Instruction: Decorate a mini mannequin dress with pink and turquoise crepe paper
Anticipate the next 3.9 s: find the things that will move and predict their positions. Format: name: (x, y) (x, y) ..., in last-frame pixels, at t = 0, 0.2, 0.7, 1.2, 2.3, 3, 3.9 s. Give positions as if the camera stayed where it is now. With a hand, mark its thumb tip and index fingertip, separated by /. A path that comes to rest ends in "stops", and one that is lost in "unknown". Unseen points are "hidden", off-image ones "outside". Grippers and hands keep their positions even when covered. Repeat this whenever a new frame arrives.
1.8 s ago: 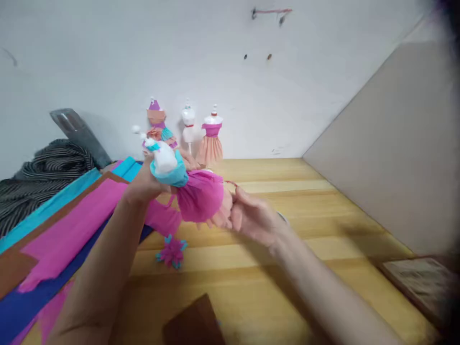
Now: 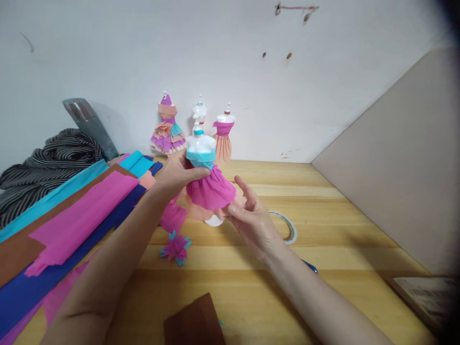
mini mannequin in turquoise and pink dress: (206, 176) (206, 176) (207, 177) (208, 205) (239, 202) (242, 198) (244, 200)
left hand: (209, 171)/(204, 158) (210, 170)/(204, 158) (206, 177)/(203, 165) (191, 218)/(210, 196) (248, 202)/(242, 185) (241, 190)/(235, 203) (245, 195)/(248, 192)
right hand: (229, 205)/(237, 177) (240, 197)/(241, 177) (253, 197)/(251, 180) (248, 214)/(241, 198) (245, 201)/(246, 199) (249, 194)/(241, 193) (251, 195)/(239, 196)

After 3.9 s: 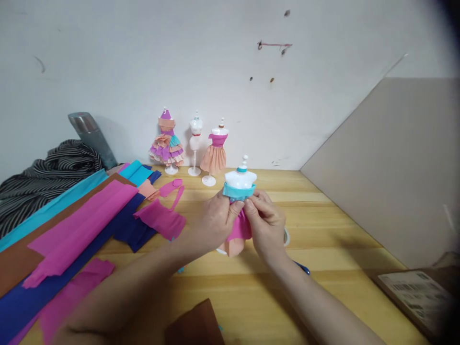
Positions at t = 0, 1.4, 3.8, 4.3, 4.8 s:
pleated pink crepe paper piece: (75, 292) (75, 292) (125, 277) (193, 285) (171, 308)
right hand: (245, 201)/(235, 202) (242, 198)/(240, 196) (154, 265)/(157, 271) (200, 280)/(199, 269) (171, 294)/(160, 296)

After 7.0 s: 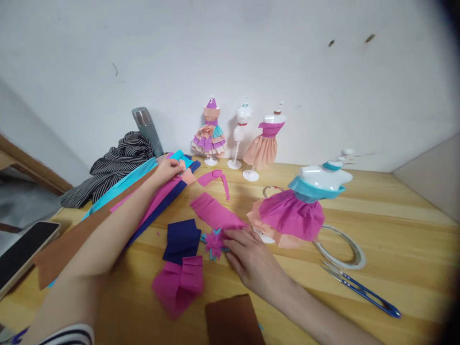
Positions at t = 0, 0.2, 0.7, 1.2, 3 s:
stack of long colored crepe paper sheets: (128, 203) (128, 203) (134, 203) (135, 214) (122, 213)
left hand: (188, 166)/(184, 176) (189, 178)/(183, 179) (166, 167)/(164, 168) (167, 179)/(162, 176) (185, 192)/(184, 189)
right hand: (230, 251)/(222, 249) (228, 252)/(220, 249) (227, 252)/(218, 253) (226, 254)/(218, 257) (228, 259)/(227, 267)

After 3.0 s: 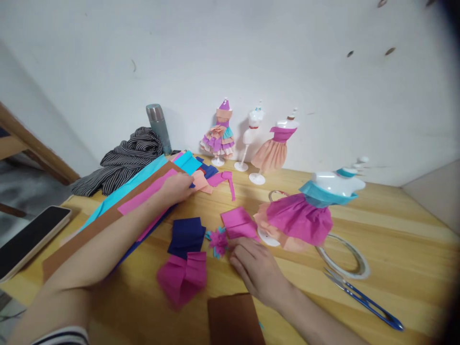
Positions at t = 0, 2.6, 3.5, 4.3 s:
stack of long colored crepe paper sheets: (133, 203) (142, 213) (137, 223) (147, 227)
left hand: (193, 189)/(191, 186) (156, 190)/(148, 186) (177, 223)/(175, 222) (148, 214)/(145, 206)
right hand: (234, 256)/(232, 263) (211, 268)/(199, 268) (214, 262)/(207, 265) outside

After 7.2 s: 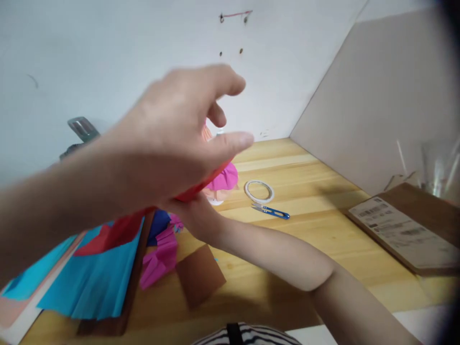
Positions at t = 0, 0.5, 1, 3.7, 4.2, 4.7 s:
stack of long colored crepe paper sheets: (79, 268) (99, 229) (88, 227) (126, 199) stops
red crepe paper sheet: (144, 216) (201, 246) (196, 255) (188, 275) stops
blue thread snips: (272, 211) (272, 211) (272, 211) (270, 218) (268, 220) (292, 200)
left hand: (158, 163)/(158, 156) (159, 198)/(147, 196) (140, 197)/(145, 194) (249, 210)/(263, 207) (259, 214)/(261, 219) (259, 213)/(265, 217)
right hand: (149, 192)/(153, 166) (224, 251)/(210, 216) (217, 268)/(198, 235) (285, 223)/(281, 221) (284, 222)/(271, 221) (283, 204)/(283, 206)

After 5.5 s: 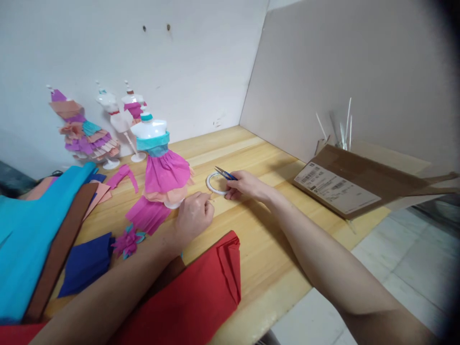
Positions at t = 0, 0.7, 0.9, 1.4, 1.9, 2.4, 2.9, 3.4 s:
blue thread snips: (226, 174) (241, 156) (214, 171) (227, 144) (263, 114) (253, 120) (238, 122) (234, 124)
white tape roll: (219, 183) (219, 183) (218, 183) (222, 156) (248, 114) (233, 113) (217, 130) (210, 130)
left hand: (206, 202)/(211, 204) (207, 200)/(208, 209) (208, 201)/(209, 208) (209, 197)/(213, 179) (214, 185)/(215, 180) (209, 179)/(216, 183) (218, 182)/(213, 186) (207, 176)/(204, 190)
right hand: (223, 185)/(226, 186) (234, 165)/(232, 167) (216, 173)/(212, 173) (225, 145)/(223, 144) (255, 105)/(247, 108) (245, 110)/(234, 114) (230, 126)/(224, 132) (223, 130)/(218, 135)

